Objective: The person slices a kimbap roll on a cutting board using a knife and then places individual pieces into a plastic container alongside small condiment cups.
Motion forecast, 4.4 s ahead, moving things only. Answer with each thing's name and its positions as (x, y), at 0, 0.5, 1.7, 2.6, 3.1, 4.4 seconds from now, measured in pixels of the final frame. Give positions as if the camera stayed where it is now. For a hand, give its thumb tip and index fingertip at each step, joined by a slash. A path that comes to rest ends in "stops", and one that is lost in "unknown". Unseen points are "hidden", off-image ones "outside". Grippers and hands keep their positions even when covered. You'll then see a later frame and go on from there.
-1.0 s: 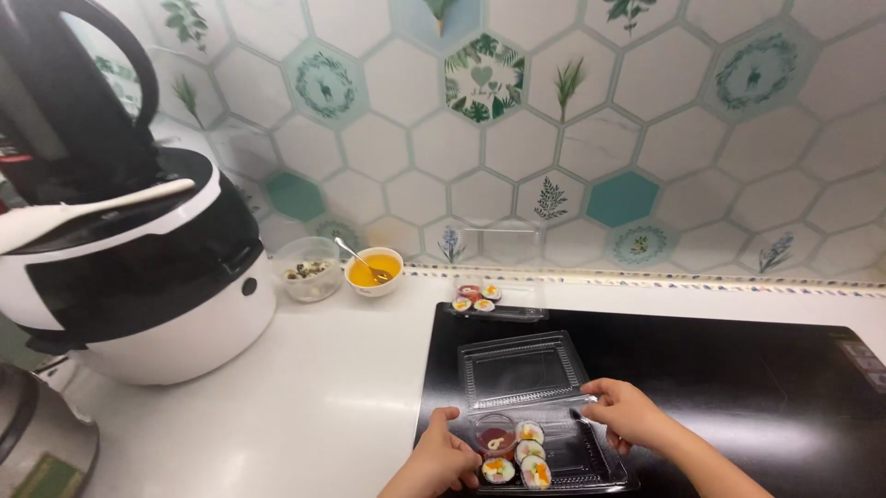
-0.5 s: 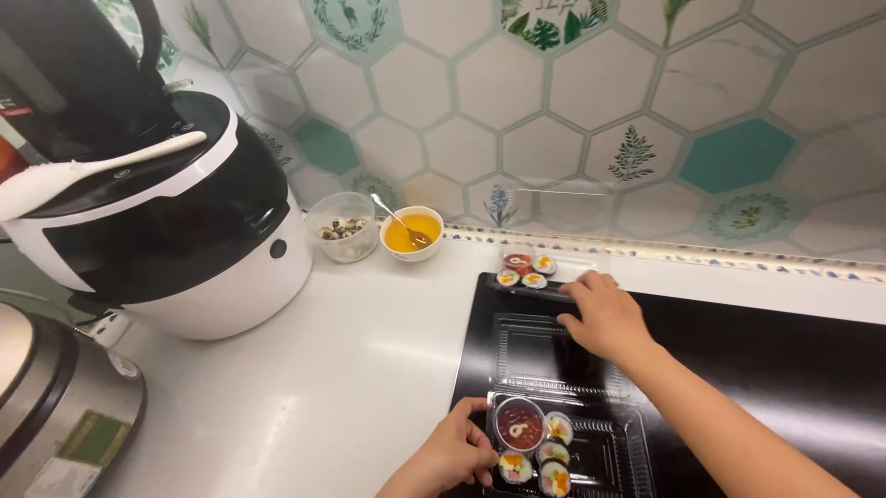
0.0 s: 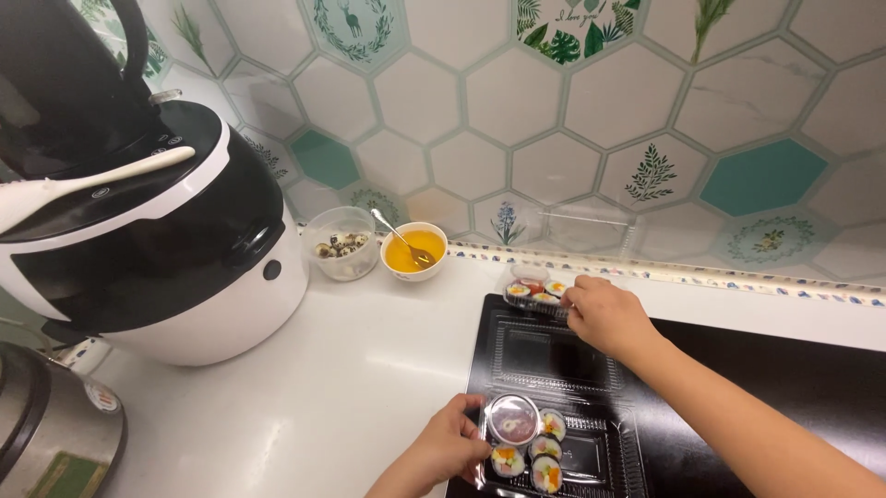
clear plastic clamshell container with kimbap slices and sauce cup: (556, 429) (568, 395) hidden hidden hidden hidden
clear plastic clamshell container with three kimbap slices and sauce cup: (565, 281) (566, 304) hidden hidden hidden hidden
left hand: (486, 451)/(482, 403) (502, 402)/(494, 360) outside outside outside outside
right hand: (576, 312)/(571, 307) (585, 351)/(572, 338) outside outside outside outside

